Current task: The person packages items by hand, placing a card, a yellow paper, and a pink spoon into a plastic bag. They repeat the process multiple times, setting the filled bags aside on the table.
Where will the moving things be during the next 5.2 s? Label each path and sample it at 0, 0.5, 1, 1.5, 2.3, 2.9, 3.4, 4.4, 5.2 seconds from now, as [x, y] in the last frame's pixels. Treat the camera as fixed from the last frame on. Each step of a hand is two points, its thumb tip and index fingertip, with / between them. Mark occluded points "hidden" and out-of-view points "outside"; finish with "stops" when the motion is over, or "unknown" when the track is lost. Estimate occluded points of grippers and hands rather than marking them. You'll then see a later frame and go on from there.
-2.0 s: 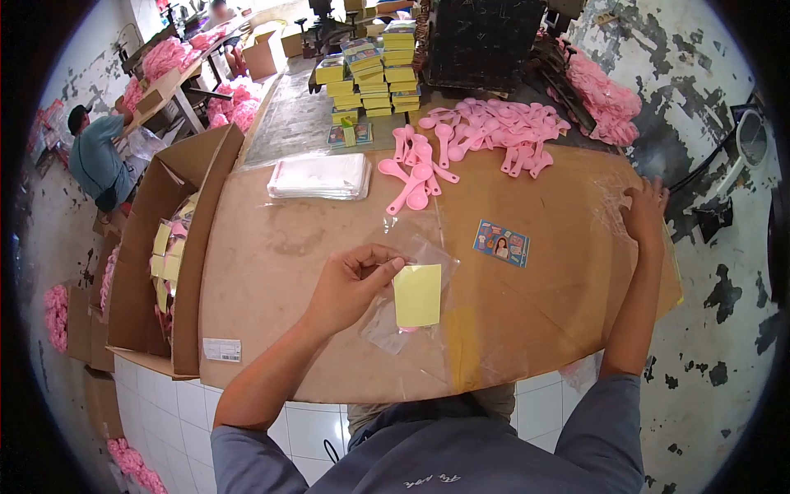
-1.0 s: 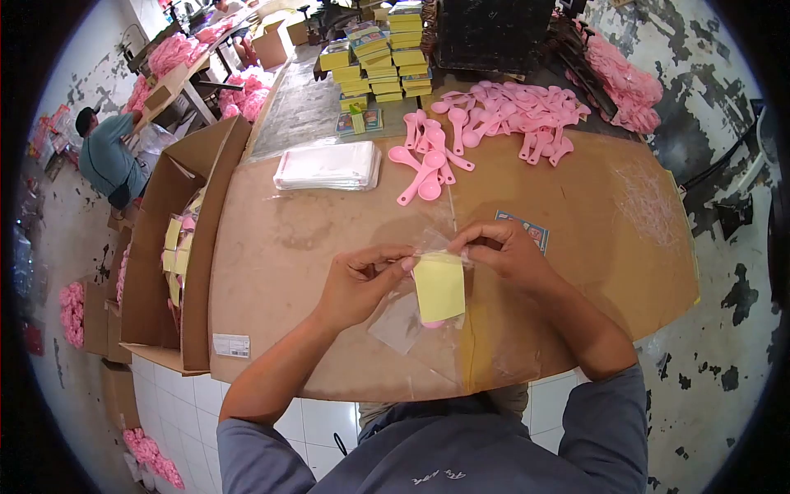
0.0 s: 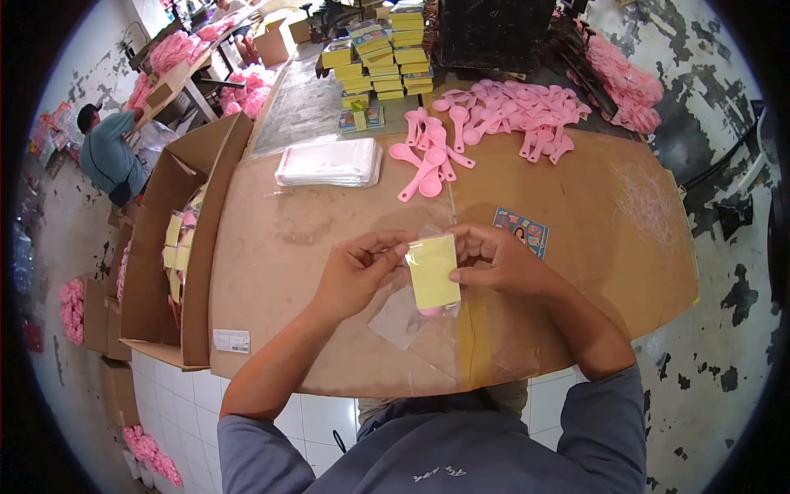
clear packet with yellow-backed card and pink spoon: [434, 273] [257, 151] hidden hidden hidden hidden hidden hidden hidden
clear plastic bag: [400, 314] [400, 314] [421, 286] [419, 283] [411, 304] [425, 312] [410, 301] [407, 282] [404, 293]
blue picture card with yellow back: [522, 231] [522, 231] [515, 232] [496, 237] [480, 254] [453, 288] [408, 290] [397, 280] [389, 293]
pink plastic spoon: [456, 156] [456, 156] [456, 156] [456, 156] [456, 156] [456, 156] [456, 156] [470, 222] [455, 219]
left hand: [401, 250]/[411, 236] [241, 184]/[260, 161] [412, 262]/[408, 243] [410, 252]/[401, 224] [414, 273]/[415, 233] [433, 293]/[437, 249] [419, 271]/[418, 235] [408, 255]/[409, 228] [413, 263]/[416, 238]
right hand: [454, 274]/[440, 247] [497, 212]/[486, 202] [525, 238]/[525, 215] [508, 237]/[500, 224] [484, 251]/[471, 234] [463, 276]/[449, 263] [456, 278]/[443, 266] [493, 209]/[482, 207] [470, 207]/[456, 194]

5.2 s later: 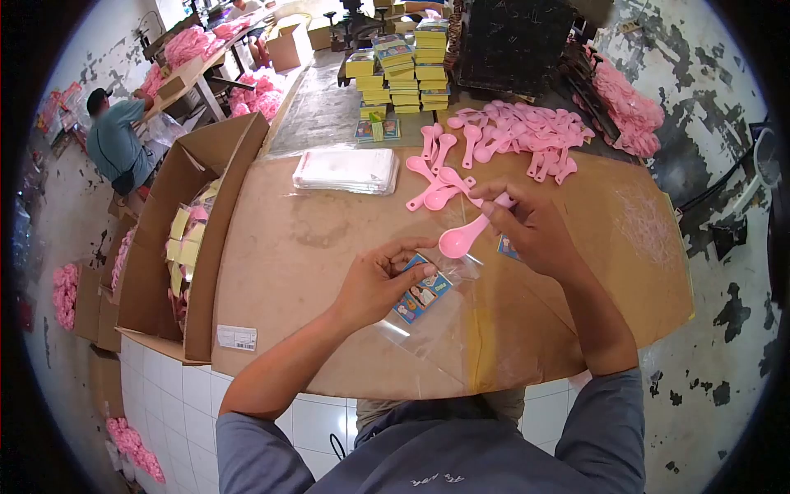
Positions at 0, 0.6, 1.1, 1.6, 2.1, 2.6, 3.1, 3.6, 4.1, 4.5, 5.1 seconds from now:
clear plastic bag: [420, 296] [425, 296] [423, 303] [425, 302] [444, 284] [452, 251] [437, 284] [428, 300] [426, 290] [426, 281] [430, 271]
blue picture card with yellow back: [420, 289] [423, 294] [422, 302] [427, 304] [444, 286] [452, 256] [438, 296] [430, 308] [424, 300] [425, 289] [428, 278]
pink plastic spoon: [473, 228] [467, 248] [450, 260] [421, 300] [432, 298] [447, 254] [430, 284] [417, 307] [406, 325] [414, 319] [415, 309]
left hand: [431, 268]/[434, 245] [430, 273]/[435, 255] [434, 267]/[438, 259] [426, 260]/[430, 263] [432, 271]/[442, 261] [433, 271]/[432, 227] [427, 266]/[438, 247] [427, 271]/[422, 240] [420, 265]/[419, 231] [417, 251]/[419, 231] [418, 251]/[425, 246]
right hand: [487, 218]/[475, 205] [478, 228]/[466, 214] [460, 243]/[445, 213] [467, 260]/[431, 218] [460, 260]/[461, 254] [465, 239]/[460, 228] [444, 246]/[439, 233] [441, 257]/[434, 234] [523, 193]/[523, 197] [642, 200]/[641, 194] [647, 197]/[645, 191]

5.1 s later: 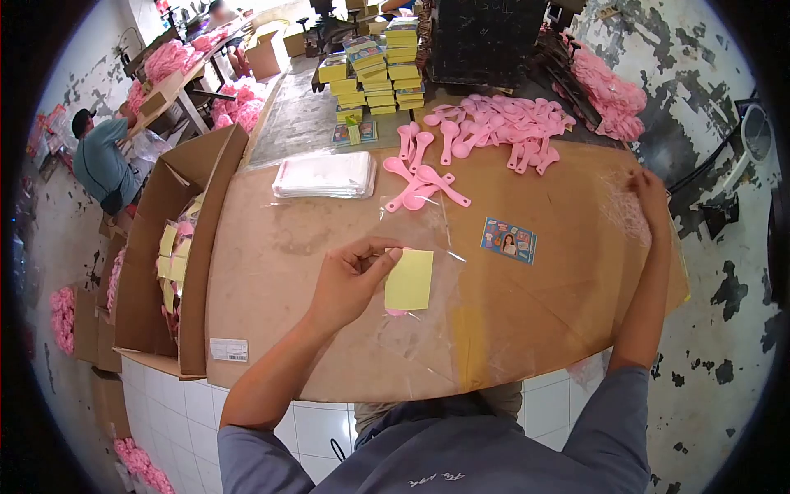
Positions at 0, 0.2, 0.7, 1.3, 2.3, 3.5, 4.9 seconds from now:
clear plastic bag: [410, 272] [409, 270] [419, 274] [424, 280] [427, 280] hidden hidden
blue picture card with yellow back: [409, 279] [408, 276] [419, 277] [424, 280] [427, 279] hidden hidden
pink plastic spoon: [397, 311] [398, 311] [416, 308] [415, 312] [422, 315] hidden hidden
clear plastic bag: [405, 329] [405, 329] [405, 329] [405, 329] [405, 329] [405, 329] [403, 303]
blue picture card with yellow back: [509, 241] [509, 241] [509, 241] [509, 241] [509, 241] [509, 238] [464, 241]
left hand: [397, 253]/[403, 247] [393, 248]/[399, 239] [398, 253]/[404, 245] [394, 262]/[401, 250] [398, 260]/[403, 249] [416, 272]/[408, 252] [416, 270]/[402, 232]
right hand: [632, 181]/[630, 175] [595, 183]/[597, 167] [429, 253]/[421, 245] [446, 251]/[433, 247] [444, 259]/[433, 241] [517, 240]/[518, 217] [471, 240]/[464, 219]

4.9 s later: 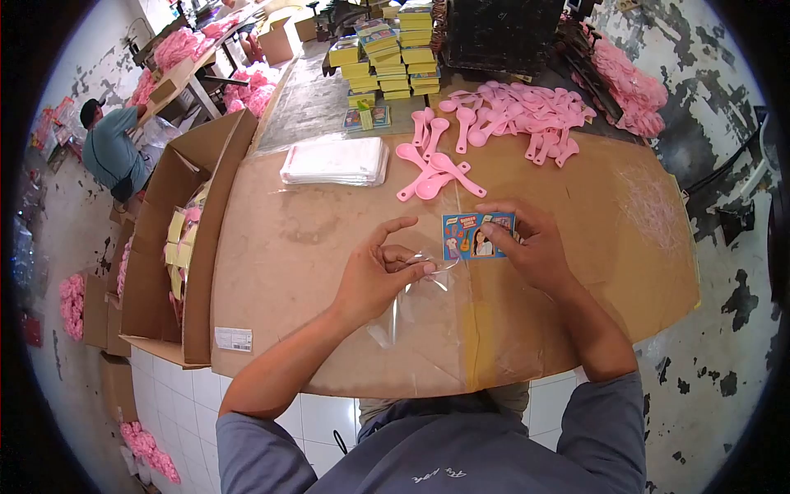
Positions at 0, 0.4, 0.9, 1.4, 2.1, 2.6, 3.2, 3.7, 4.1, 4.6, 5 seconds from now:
clear plastic bag: [411, 300] [418, 309] [408, 302] [405, 286] [418, 294] [422, 307] [443, 250] [416, 298] [415, 299] [407, 301] [407, 311]
blue picture card with yellow back: [478, 236] [450, 274] [415, 292] [406, 280] [417, 291] [427, 306] [451, 249] [421, 305] [419, 306] [410, 309] [413, 316]
pink plastic spoon: [457, 174] [457, 174] [457, 174] [457, 181] [450, 247] [423, 312] [457, 242] [413, 330] [410, 332] [396, 338] [385, 349]
left hand: [427, 264]/[413, 223] [439, 281]/[432, 236] [428, 264]/[425, 234] [416, 254]/[416, 232] [429, 264]/[434, 256] [430, 275]/[446, 274] [415, 263]/[415, 222] [419, 276]/[435, 253] [417, 270]/[431, 244] [411, 263]/[413, 234] [423, 278]/[419, 232]
right hand: [485, 234]/[479, 212] [461, 267]/[451, 244] [450, 268]/[441, 250] [470, 192]/[469, 182] [465, 233]/[452, 194] [458, 269]/[440, 260] [480, 233]/[475, 218] [441, 264]/[428, 250] [438, 261]/[432, 242] [429, 254]/[421, 235] [431, 229]/[430, 211]

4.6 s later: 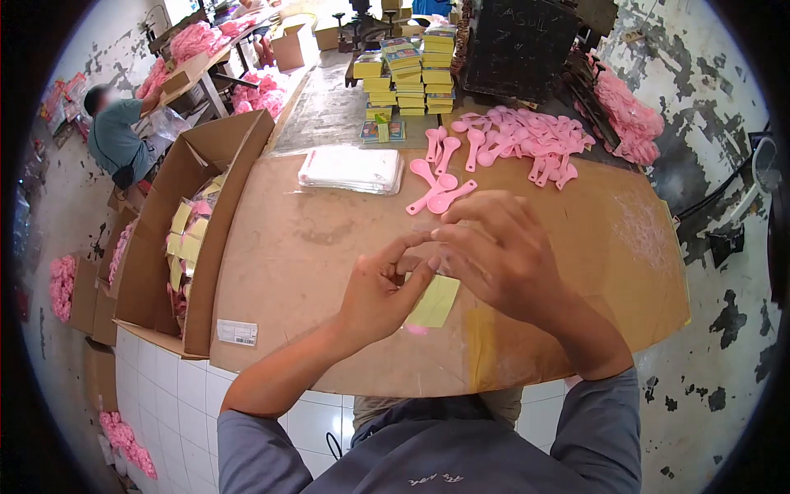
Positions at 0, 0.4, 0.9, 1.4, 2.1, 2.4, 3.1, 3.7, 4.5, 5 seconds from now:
clear plastic bag: [433, 291] [430, 302] [425, 277] [428, 282] [445, 280] [448, 284] [451, 280] [449, 285] [446, 286] [450, 260]
blue picture card with yellow back: [432, 301] [431, 310] [425, 286] [429, 292] [445, 283] [448, 285] [451, 281] [449, 286] [446, 287] [450, 262]
pink plastic spoon: [417, 329] [403, 341] [421, 317] [438, 265] [456, 252] [454, 282] [455, 279] [455, 284] [450, 286] [454, 263]
left hand: [430, 263]/[433, 238] [439, 278]/[439, 236] [423, 253]/[425, 231] [424, 252]/[430, 232] [430, 260]/[433, 248] [426, 257]/[429, 251] [417, 260]/[425, 252] [426, 259]/[428, 254] [422, 255]/[427, 248] [441, 276]/[442, 248]
right hand: [453, 252]/[451, 233] [451, 232]/[453, 216] [637, 210]/[637, 191] [545, 233]/[545, 204] [462, 258]/[453, 249] [467, 252]/[458, 248] [473, 255]/[464, 250] [469, 261]/[465, 256] [467, 260]/[462, 251] [477, 242]/[472, 233]

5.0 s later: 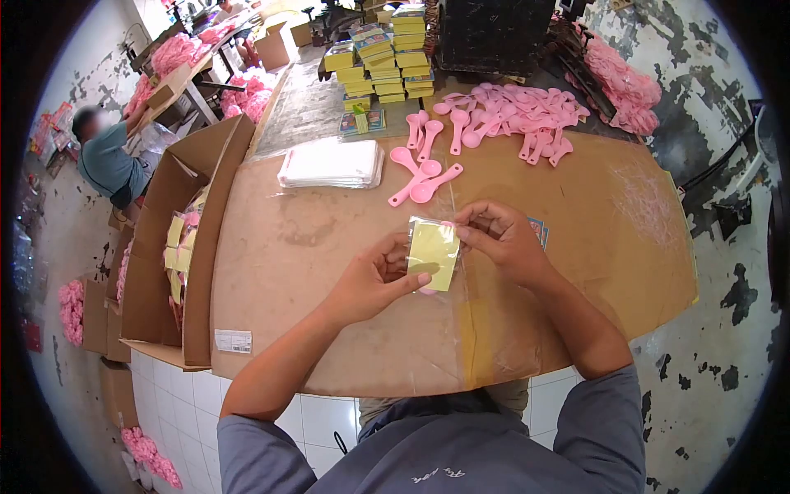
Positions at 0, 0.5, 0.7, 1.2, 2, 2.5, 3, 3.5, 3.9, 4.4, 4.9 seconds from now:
clear plastic bag: [433, 254] [427, 249] [386, 213] hidden hidden hidden hidden hidden hidden hidden hidden
blue picture card with yellow back: [433, 256] [427, 248] [386, 209] hidden hidden hidden hidden hidden hidden hidden hidden
pink plastic spoon: [433, 259] [425, 253] [390, 227] hidden hidden hidden hidden hidden hidden hidden hidden
left hand: [424, 272]/[425, 241] [409, 255]/[414, 247] [359, 214]/[368, 215] [314, 189]/[314, 175] [358, 182]/[361, 166] [359, 167]/[359, 162] [354, 163]/[359, 156] [353, 157]/[361, 149] [367, 172]/[361, 164] [363, 162]/[369, 144] [360, 160]/[366, 145]
right hand: [460, 233]/[455, 223] [451, 253]/[443, 206] [458, 240]/[453, 201] [453, 258]/[446, 246] [447, 267]/[443, 258] stops

